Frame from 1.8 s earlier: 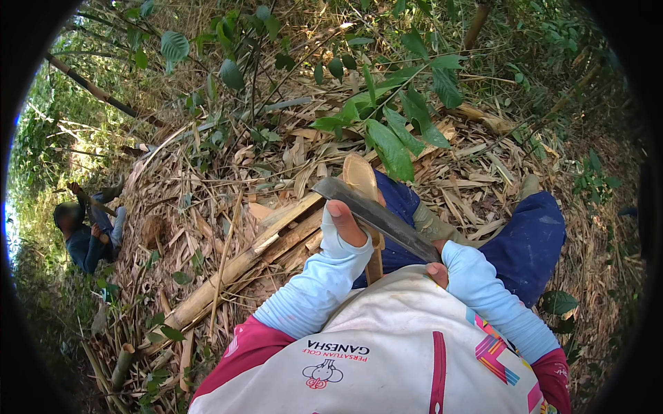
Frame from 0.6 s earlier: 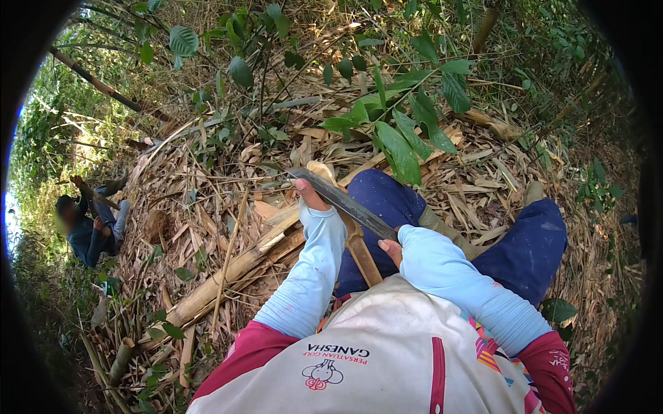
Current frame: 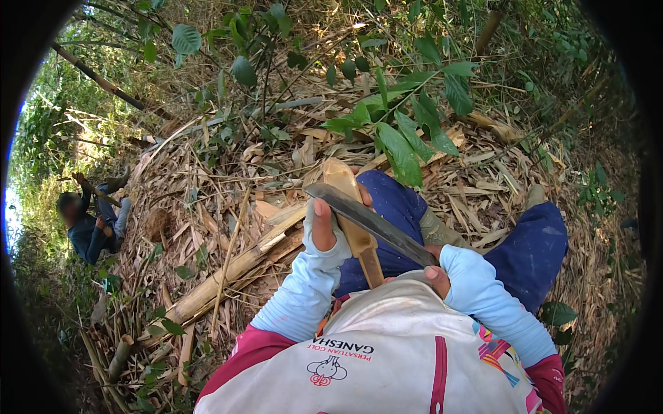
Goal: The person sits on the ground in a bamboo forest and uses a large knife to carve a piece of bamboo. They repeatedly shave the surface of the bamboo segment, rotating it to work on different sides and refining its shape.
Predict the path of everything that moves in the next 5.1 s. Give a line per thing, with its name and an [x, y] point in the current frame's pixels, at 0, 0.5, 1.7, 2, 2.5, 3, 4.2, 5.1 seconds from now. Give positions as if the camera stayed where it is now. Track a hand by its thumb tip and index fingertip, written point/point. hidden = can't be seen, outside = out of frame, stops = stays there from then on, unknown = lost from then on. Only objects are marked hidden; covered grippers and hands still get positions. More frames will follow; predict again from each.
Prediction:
large knife: [373, 221] [380, 218] [452, 170] [463, 164] [452, 182] [420, 230] [407, 217] [530, 139]
carved bamboo piece: [355, 228] [366, 230] [365, 220] [371, 221] [379, 219] [395, 246] [402, 247] [368, 233]
left hand: [307, 205]/[353, 169] [320, 210]/[364, 185] [341, 179]/[358, 177] [381, 192]/[368, 175] [402, 223]/[382, 181] [406, 292]/[396, 188] [398, 230]/[402, 207] [375, 203]/[365, 197]
right hand: [425, 270]/[431, 249] [430, 269]/[439, 254] [467, 231]/[451, 235] [477, 234]/[459, 236] [455, 261]/[462, 237] [477, 273]/[478, 244] [470, 260]/[473, 238] [533, 194]/[527, 199]

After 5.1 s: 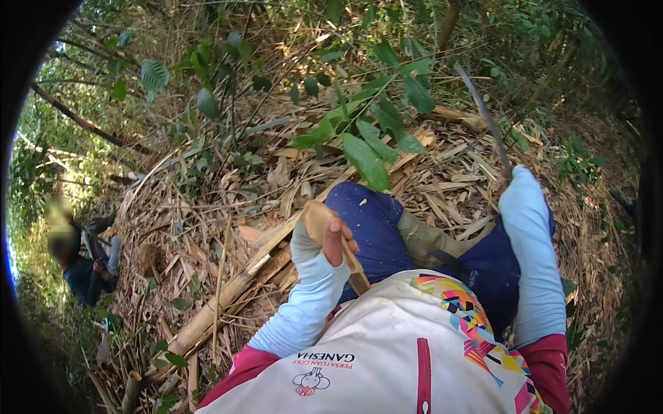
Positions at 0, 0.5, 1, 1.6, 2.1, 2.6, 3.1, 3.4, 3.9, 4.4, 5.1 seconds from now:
large knife: [491, 124] [401, 210] [391, 239] [394, 239] [394, 232] [393, 225] [431, 190] [402, 242] [396, 246] [409, 240] [511, 123]
carved bamboo piece: [340, 244] [342, 232] [360, 263] [365, 261] [369, 259] [368, 258] [345, 239] [345, 218] [356, 223] [363, 220] [348, 237]
left hand: [340, 215]/[333, 210] [365, 242]/[347, 199] [357, 254]/[353, 204] [357, 250]/[354, 207] [363, 240]/[365, 217] [363, 227]/[357, 203] [368, 251]/[347, 209] [368, 258]/[349, 206] [373, 269]/[373, 231] [393, 259]/[386, 232] [381, 245]/[356, 223]
right hand: [503, 178]/[498, 184] [462, 241]/[459, 222] [461, 267]/[454, 238] [447, 276]/[459, 241] [446, 271]/[462, 241] [448, 263]/[460, 244] [473, 245]/[481, 232] [457, 278]/[469, 245] [458, 276]/[468, 243] [465, 261]/[481, 227] [523, 177]/[524, 193]

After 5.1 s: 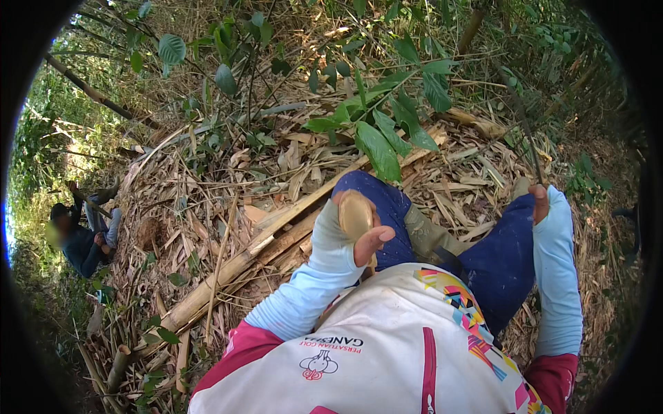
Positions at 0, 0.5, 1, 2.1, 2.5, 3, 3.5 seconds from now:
large knife: [526, 130] [410, 231] [402, 231] [399, 232] [405, 228] [459, 167] [408, 234]
carved bamboo piece: [358, 224] [380, 201] [381, 206] [384, 210] [389, 204] [369, 229] [384, 208]
left hand: [391, 234]/[367, 210] [402, 249]/[389, 204] [392, 248]/[395, 216] [399, 252]/[395, 221] [407, 241]/[395, 218] [400, 247]/[376, 210] [408, 262]/[406, 233]
right hand: [533, 184]/[532, 201] [461, 266]/[475, 230] [457, 265]/[472, 232] [450, 268]/[468, 237] [455, 261]/[475, 233] [489, 229]/[500, 216] [468, 265]/[484, 224]

